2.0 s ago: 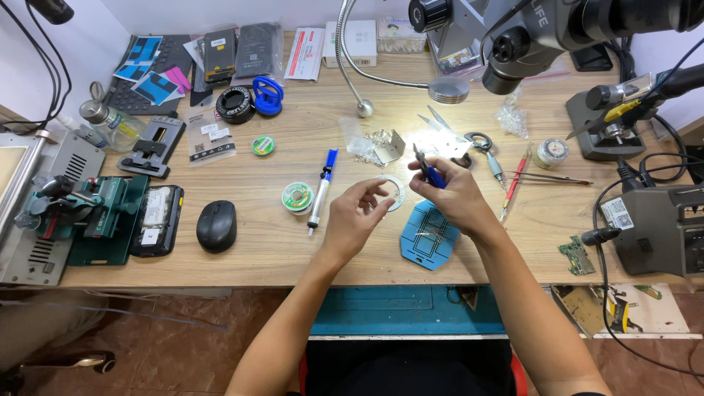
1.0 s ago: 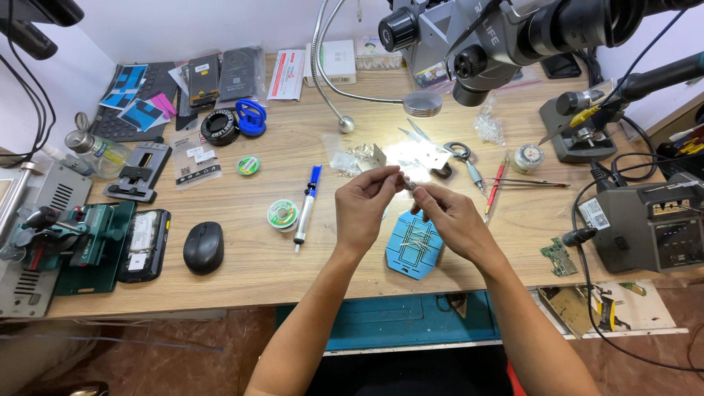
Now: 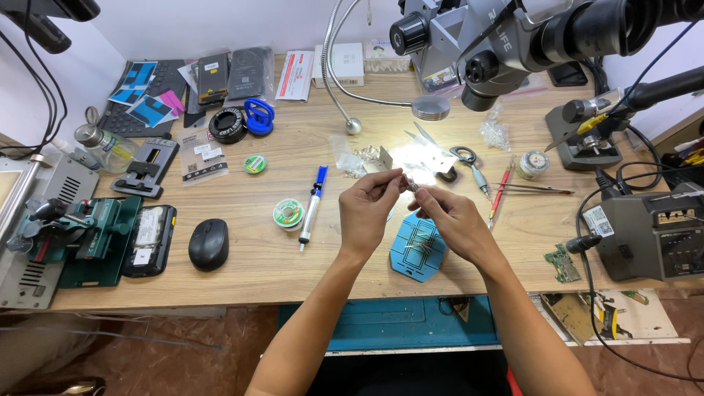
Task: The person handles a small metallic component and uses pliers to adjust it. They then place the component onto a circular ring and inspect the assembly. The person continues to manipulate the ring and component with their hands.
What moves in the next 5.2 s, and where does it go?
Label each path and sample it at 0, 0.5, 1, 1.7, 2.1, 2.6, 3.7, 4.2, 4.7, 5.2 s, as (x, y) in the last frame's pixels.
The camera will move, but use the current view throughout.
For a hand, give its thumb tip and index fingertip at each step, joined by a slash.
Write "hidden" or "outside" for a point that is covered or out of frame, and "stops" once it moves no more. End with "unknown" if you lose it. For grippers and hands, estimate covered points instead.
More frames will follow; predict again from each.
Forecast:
blue-handled cutting pliers: (418, 191) (418, 192) (420, 193) (453, 206) (456, 204) (437, 201) (440, 213) (464, 194) (457, 195) (449, 194)
small metallic component with wire legs: (404, 179) (405, 180) (407, 181) (423, 197) (415, 187) (420, 189) (417, 200) (389, 215) (366, 227) (367, 227)
left hand: (401, 188)/(402, 177) (401, 190)/(403, 177) (403, 190)/(404, 177) (421, 208)/(421, 200) (409, 198)/(414, 189) (415, 197)/(405, 172) (419, 199)/(418, 191) (403, 215)/(409, 207) (365, 234)/(364, 225) (364, 209)/(363, 209)
right hand: (417, 194)/(407, 207) (420, 195)/(414, 219) (420, 197)/(417, 222) (443, 213)/(446, 206) (435, 206)/(440, 202) (429, 205)/(422, 201) (425, 215)/(419, 207) (448, 201)/(458, 192) (439, 200)/(450, 188) (432, 201)/(442, 187)

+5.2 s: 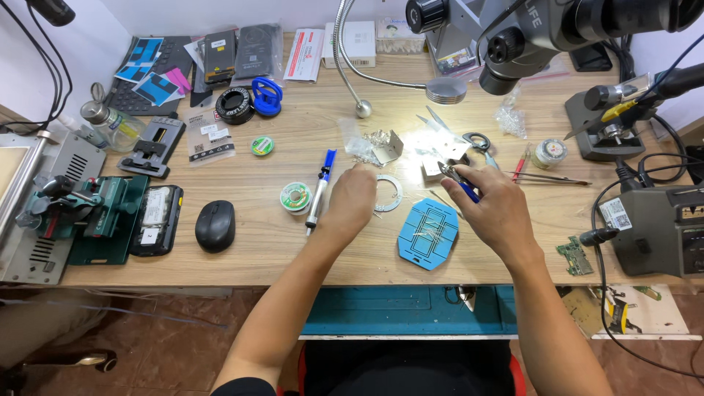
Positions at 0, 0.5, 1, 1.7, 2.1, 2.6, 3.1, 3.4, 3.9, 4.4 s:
blue-handled cutting pliers: (461, 181) (458, 184) (460, 185) (458, 171) (464, 171) (443, 179) (442, 177) (441, 177) (442, 186) (444, 183)
small metallic component with wire legs: (375, 213) (375, 213) (375, 213) (424, 178) (433, 181) (431, 165) (430, 165) (429, 164) (430, 171) (433, 170)
left hand: (372, 194)/(370, 194) (378, 198)/(374, 196) (378, 199)/(375, 197) (423, 192)/(418, 185) (430, 189)/(431, 180) (422, 165)/(423, 157) (423, 165)/(424, 158) (423, 165)/(424, 158) (422, 172)/(423, 169) (426, 173)/(428, 168)
right hand: (443, 188)/(455, 174) (439, 188)/(449, 173) (441, 189)/(450, 176) (430, 183)/(442, 161) (438, 181)/(447, 163) (444, 180)/(430, 198) (446, 178)/(433, 205) (442, 178)/(432, 206) (441, 184)/(435, 213) (448, 185)/(437, 209)

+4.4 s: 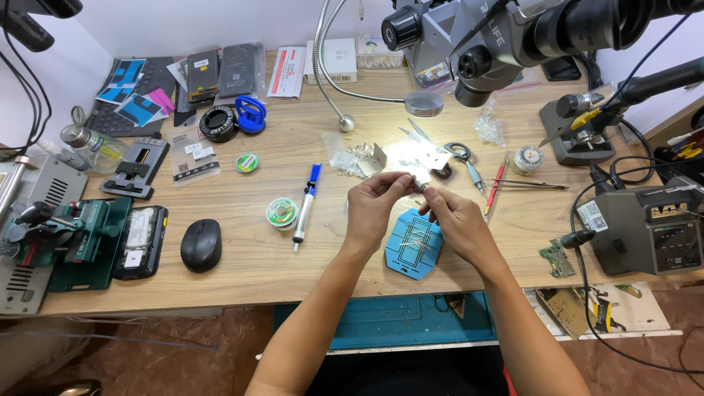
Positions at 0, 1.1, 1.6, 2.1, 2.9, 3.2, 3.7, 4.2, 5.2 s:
blue-handled cutting pliers: (427, 192) (432, 200) (433, 199) (411, 196) (416, 193) (414, 194) (421, 213) (443, 203) (421, 199)
small metallic component with wire legs: (415, 180) (354, 222) (354, 220) (397, 180) (406, 182) (406, 182) (405, 199) (404, 184) (411, 183)
left hand: (409, 184)/(410, 179) (347, 225)/(347, 223) (359, 226)/(354, 225) (391, 183)/(391, 174) (402, 187)/(402, 177) (400, 186)/(400, 176) (404, 198)/(404, 195) (400, 192)/(400, 181) (408, 189)/(390, 166)
right hand: (430, 195)/(422, 218) (424, 201)/(428, 195) (423, 199)/(428, 192) (414, 202)/(405, 199) (419, 195)/(407, 207) (418, 195)/(407, 213) (414, 215)/(408, 220) (430, 204)/(427, 201) (424, 199)/(413, 211)

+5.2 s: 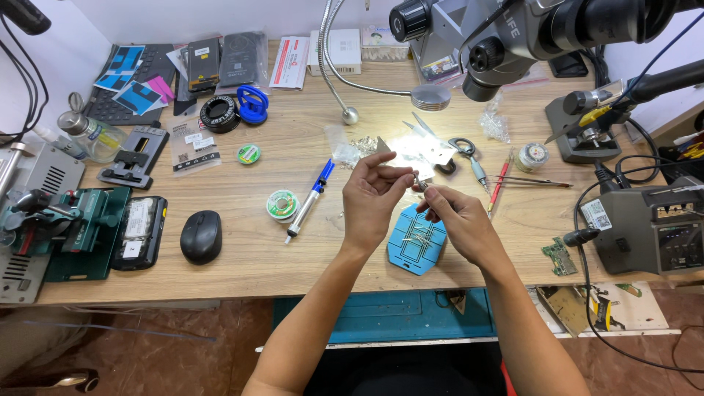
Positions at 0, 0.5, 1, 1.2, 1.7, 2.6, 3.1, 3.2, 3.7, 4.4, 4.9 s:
blue-handled cutting pliers: (429, 194) (428, 194) (437, 204) (441, 209) (460, 191) (466, 185) stops
white ring-shaped circuit board: (369, 197) (369, 197) (369, 197) (369, 197) (369, 197) (365, 196) (373, 184) (378, 178) (374, 171) (381, 183) (376, 181)
small metallic component with wire legs: (417, 177) (417, 178) (418, 190) (415, 183) (401, 177) (386, 175) (386, 171) (392, 167) (409, 158) (403, 160) (404, 161)
left hand: (414, 183)/(396, 159) (415, 185)/(397, 161) (419, 189)/(417, 184) (417, 194)/(417, 190) (401, 185)/(400, 184) (381, 225)/(358, 174) (381, 216)/(364, 159) (388, 209)/(360, 153) (373, 193)/(366, 153) (375, 208)/(380, 161) (366, 200)/(379, 159)
right hand: (429, 194)/(417, 206) (428, 193)/(419, 217) (424, 206)/(417, 206) (427, 211)/(425, 207) (454, 199)/(457, 182) (390, 186)/(388, 181) (391, 181)/(386, 175) (399, 175)/(395, 170) (415, 170)/(414, 161) (405, 169)/(406, 161) (408, 166)/(407, 166)

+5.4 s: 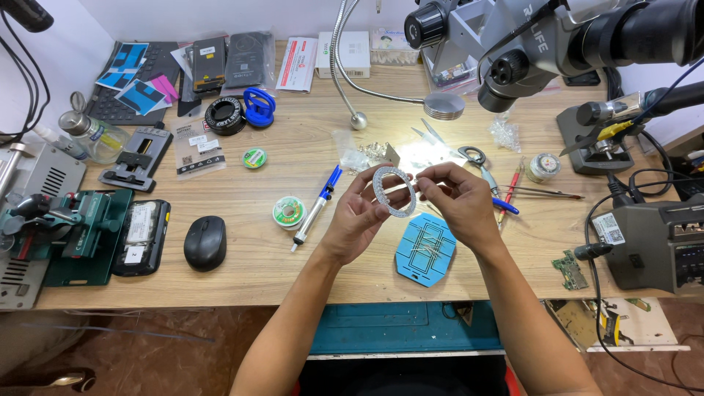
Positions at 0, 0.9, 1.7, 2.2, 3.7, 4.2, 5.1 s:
left hand: (388, 216)/(390, 170) (392, 223)/(390, 172) (398, 227)/(391, 172) stops
right hand: (421, 189)/(422, 183) (419, 188)/(418, 179) (416, 188)/(420, 179) (414, 190)/(418, 183) (416, 194)/(417, 190) (415, 186)/(412, 183) (407, 192)/(409, 187)

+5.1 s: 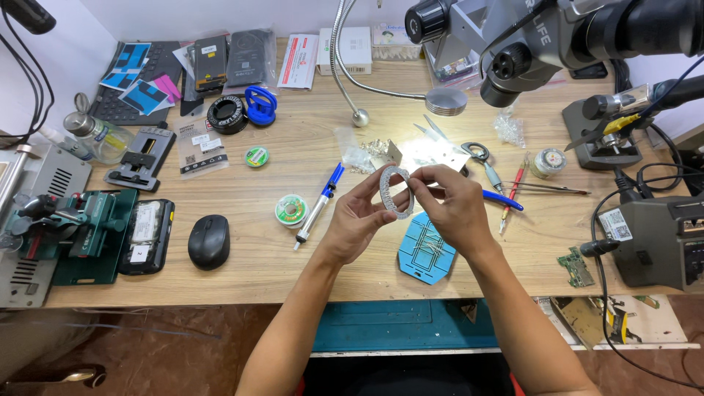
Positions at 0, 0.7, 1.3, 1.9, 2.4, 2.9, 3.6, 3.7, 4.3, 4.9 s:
white ring-shaped circuit board: (397, 192) (398, 192) (395, 196) (392, 193) (395, 193) (395, 192) (395, 194) (392, 193) (353, 170) (367, 179)
left hand: (402, 223)/(393, 170) (401, 221)/(395, 171) (397, 223)/(391, 177) (395, 221)/(386, 172) (400, 224)/(388, 172) (398, 221)/(386, 170) (398, 224)/(385, 175) (396, 223)/(383, 174) (354, 191)/(344, 157) (364, 203)/(362, 161)
right hand: (409, 189)/(411, 184) (414, 188)/(413, 186) (413, 190)/(411, 187) (412, 184)/(408, 179) (408, 186)/(409, 180) (402, 187)/(405, 184) (403, 189)/(407, 184) (397, 190)/(399, 187) (383, 222)/(381, 217) (411, 191)/(414, 179)

